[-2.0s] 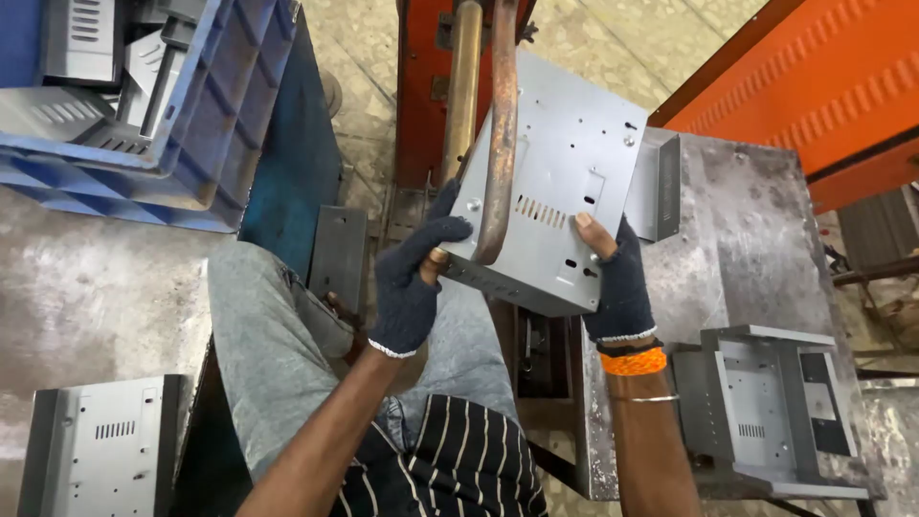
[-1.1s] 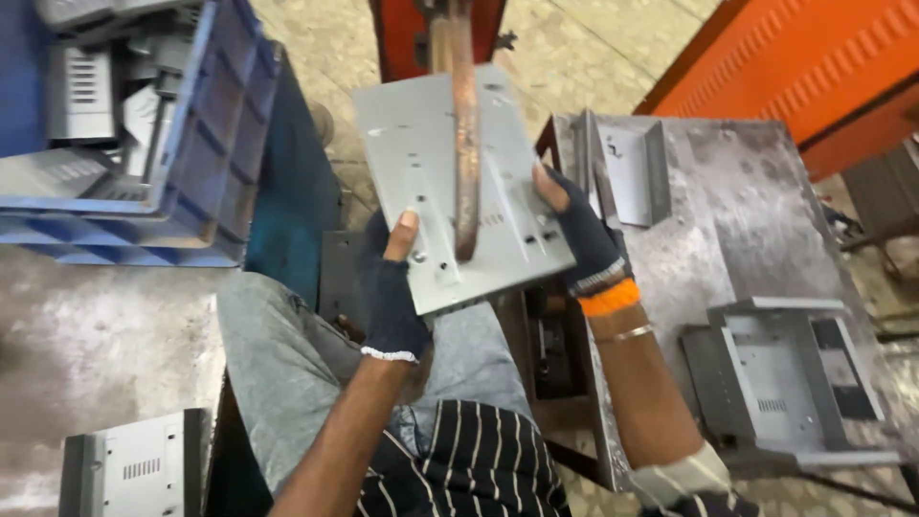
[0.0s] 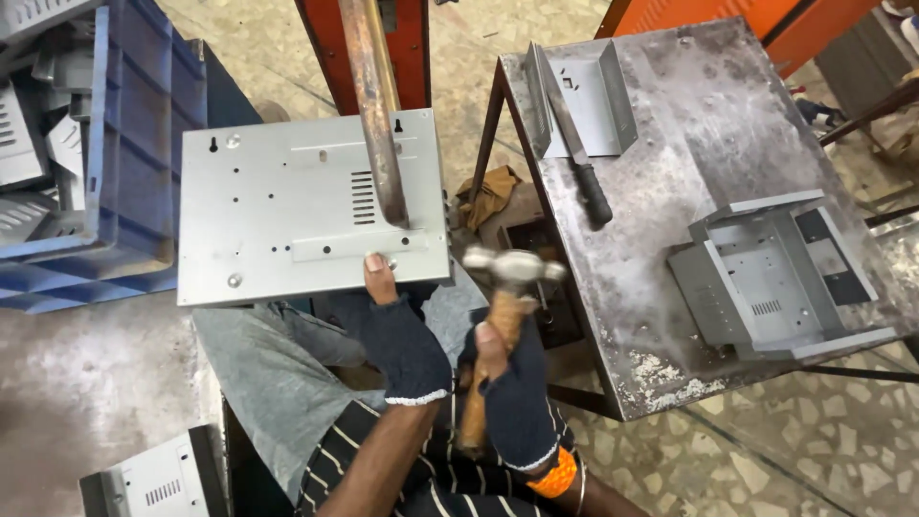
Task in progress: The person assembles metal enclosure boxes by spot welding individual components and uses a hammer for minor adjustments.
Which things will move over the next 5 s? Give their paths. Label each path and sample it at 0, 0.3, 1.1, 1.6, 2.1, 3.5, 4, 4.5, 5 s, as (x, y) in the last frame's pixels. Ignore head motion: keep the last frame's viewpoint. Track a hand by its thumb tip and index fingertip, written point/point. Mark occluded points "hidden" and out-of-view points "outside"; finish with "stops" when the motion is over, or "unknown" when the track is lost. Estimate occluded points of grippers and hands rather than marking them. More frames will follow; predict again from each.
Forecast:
gray sheet-metal enclosure with vents: hidden hidden (400, 155) (405, 122) (386, 117) (386, 139) (410, 231) (404, 261) (421, 259)
ball-peen hammer with wooden handle: (500, 319) (506, 311) (540, 300) (562, 294) (562, 294) (562, 294) (562, 294) (509, 297) (483, 326)
right hand: (477, 336)/(474, 340) (486, 323)/(497, 293) (465, 151)/(455, 159) (472, 113)/(458, 114) (447, 103)/(433, 114) (466, 156)/(439, 150) (521, 236)/(550, 218) (504, 301)/(517, 261) (478, 325)/(479, 315)

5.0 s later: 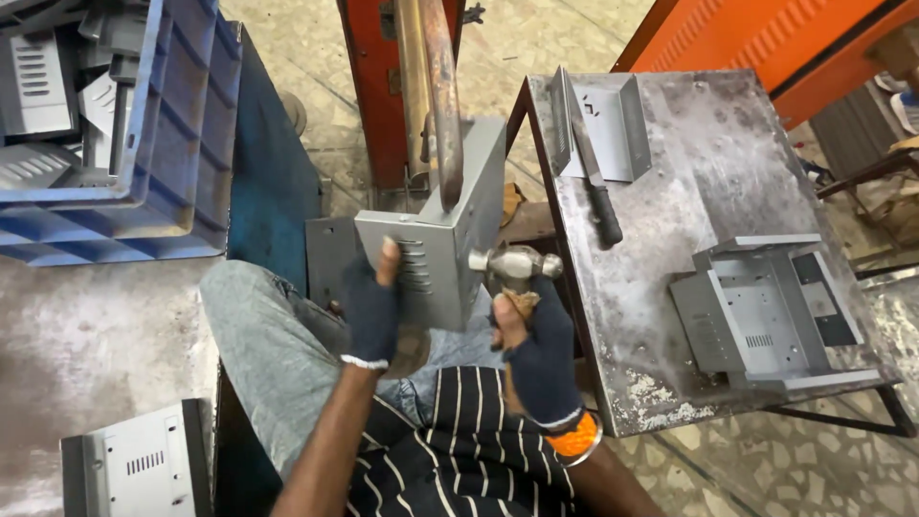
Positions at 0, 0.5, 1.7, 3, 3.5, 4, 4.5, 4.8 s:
gray sheet-metal enclosure with vents: (442, 237) (477, 227) (489, 167) (488, 128) (497, 161) (357, 210) (315, 123) (324, 109)
ball-peen hammer with wooden handle: (517, 287) (558, 350) hidden hidden hidden (609, 258) stops
left hand: (393, 241)/(398, 262) (402, 275)/(420, 258) (429, 204)/(392, 118) (384, 179)/(394, 129) (335, 188)/(400, 159) (411, 195)/(389, 228) (397, 152)/(381, 160) (406, 141)/(382, 160)
right hand: (499, 299)/(499, 291) (534, 361)/(544, 337) (467, 146)/(481, 171) (455, 150)/(479, 164) (454, 172)/(478, 194) (518, 203)/(517, 166) (436, 190)/(454, 124) (441, 195)/(457, 132)

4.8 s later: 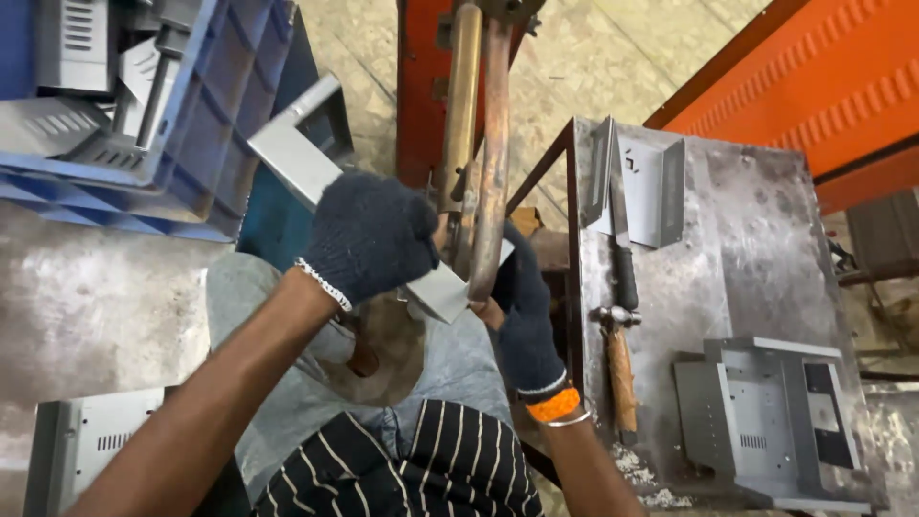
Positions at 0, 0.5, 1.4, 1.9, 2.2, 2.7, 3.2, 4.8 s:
gray sheet-metal enclosure with vents: (366, 208) (384, 195) (612, 423) (837, 426) (819, 431) stops
gray sheet-metal enclosure with vents: (89, 442) (89, 442) hidden hidden hidden outside outside (328, 220)
small gray louvered side panel: hidden hidden hidden hidden hidden (46, 157) (46, 157) (220, 136)
left hand: (442, 225)/(413, 236) (449, 210)/(428, 210) (690, 516)/(691, 486) (671, 492)/(693, 483) (573, 397)/(597, 383) (170, 463)/(159, 466) (114, 422)/(104, 369) (229, 122)/(204, 129)
right hand: (466, 295)/(496, 225) (524, 243)/(508, 207) (801, 409)/(755, 416) (754, 392)/(794, 399) (644, 340)/(650, 335) (269, 392)/(274, 384) (117, 435)/(36, 393) (375, 291)/(396, 276)

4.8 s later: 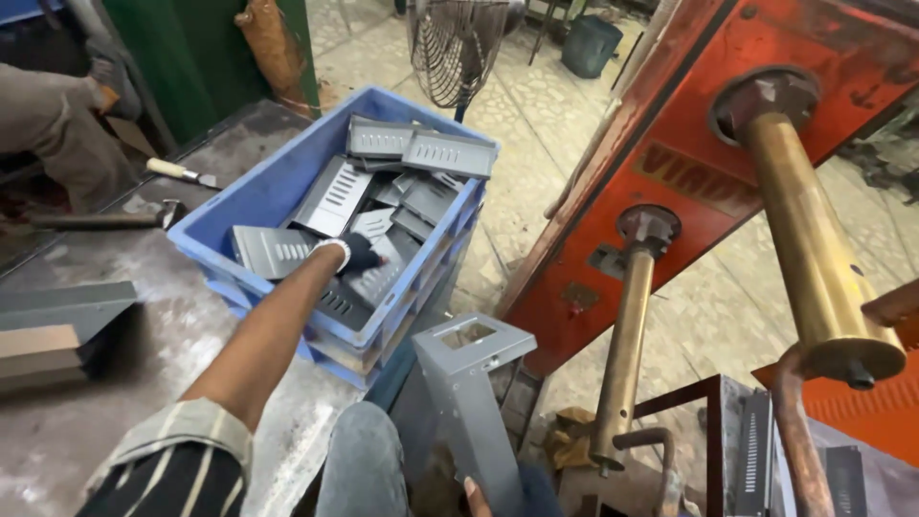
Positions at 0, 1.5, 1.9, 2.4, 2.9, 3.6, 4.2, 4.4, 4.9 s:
gray sheet-metal enclosure with vents: (467, 409) outside outside outside outside (728, 463) (723, 457) (720, 483) outside
small gray louvered side panel: (376, 270) (470, 454) outside (560, 511) outside (607, 450) (603, 439) (595, 457) outside
left hand: (387, 259)/(363, 258) (467, 457)/(509, 462) (511, 487)/outside (555, 480)/(578, 476) outside/(572, 467) outside/(575, 390) outside/(577, 381) outside/(571, 403) (582, 494)/(589, 437)
right hand: (475, 485)/(499, 472) outside outside outside outside outside/(691, 476) outside/(671, 484) outside/(687, 491) outside

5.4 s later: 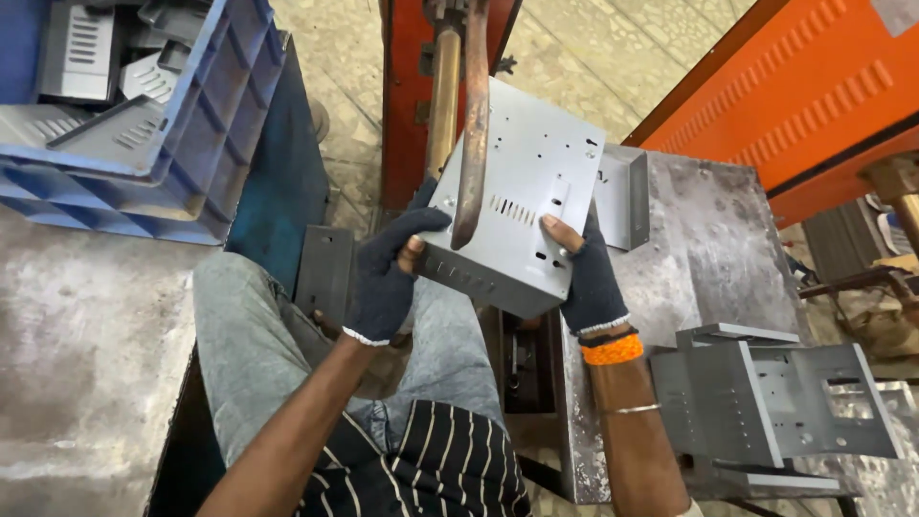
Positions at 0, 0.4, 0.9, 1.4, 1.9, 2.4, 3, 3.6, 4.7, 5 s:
ball-peen hammer with wooden handle: (601, 359) (601, 359) (601, 359) (601, 359) (601, 359) (601, 359) (601, 359) (601, 359) (515, 359) (526, 354)
gray sheet-metal enclosure with vents: (514, 194) (509, 171) (510, 167) (488, 161) (478, 167) (455, 185) (437, 171) (456, 225) (450, 292) (445, 299)
small gray louvered side panel: (485, 284) (489, 275) (500, 271) (518, 255) (481, 269) (433, 285) (405, 271) (410, 272) (419, 320) (422, 319)
left hand: (421, 235)/(441, 223) (423, 241)/(438, 229) (434, 254)/(443, 229) (464, 266)/(448, 225) (411, 270)/(402, 223) (371, 269)/(368, 226) (349, 250)/(345, 263) (403, 247)/(392, 229) (415, 251)/(403, 293) (408, 255)/(393, 300)
right hand: (550, 222)/(555, 188) (544, 207)/(555, 165) (553, 196)/(544, 171) (540, 169)/(522, 154) (529, 184)/(515, 170) (510, 203)/(504, 183) (509, 195)/(492, 178) (499, 237)/(485, 235) (494, 346)/(507, 328) (501, 341)/(503, 331)

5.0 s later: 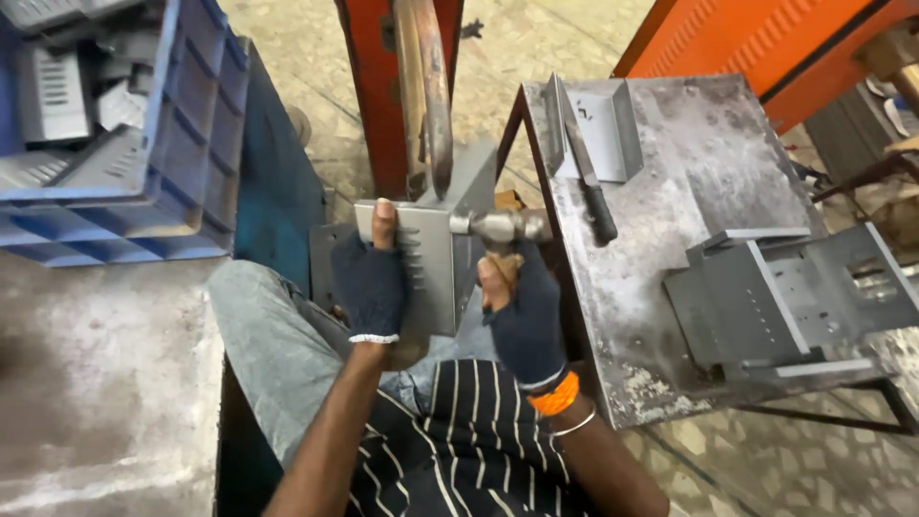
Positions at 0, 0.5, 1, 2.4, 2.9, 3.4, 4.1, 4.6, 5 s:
ball-peen hammer with wooden handle: (501, 258) (553, 336) (564, 320) hidden hidden hidden hidden (594, 229) (594, 229)
gray sheet-metal enclosure with vents: (431, 244) (451, 222) (457, 210) (504, 161) (504, 167) (501, 157) (498, 147) (513, 192) (432, 245)
small gray louvered side panel: (412, 267) (413, 256) (418, 246) (408, 184) (411, 189) (409, 175) (409, 178) (416, 222) (490, 240)
left hand: (384, 206)/(382, 257) (385, 257)/(405, 240) (389, 249)/(415, 233) (426, 206)/(398, 125) (425, 207)/(404, 132) (422, 180)/(406, 119) (364, 160)/(408, 134) (336, 193)/(391, 170) (398, 220)/(393, 253)
right hand: (485, 264)/(487, 256) (538, 340)/(544, 323) (544, 325)/(553, 306) (454, 150)/(478, 175) (455, 156)/(472, 178) (455, 149)/(471, 164) (454, 152)/(470, 165) (466, 187)/(490, 209) (540, 207)/(527, 198)

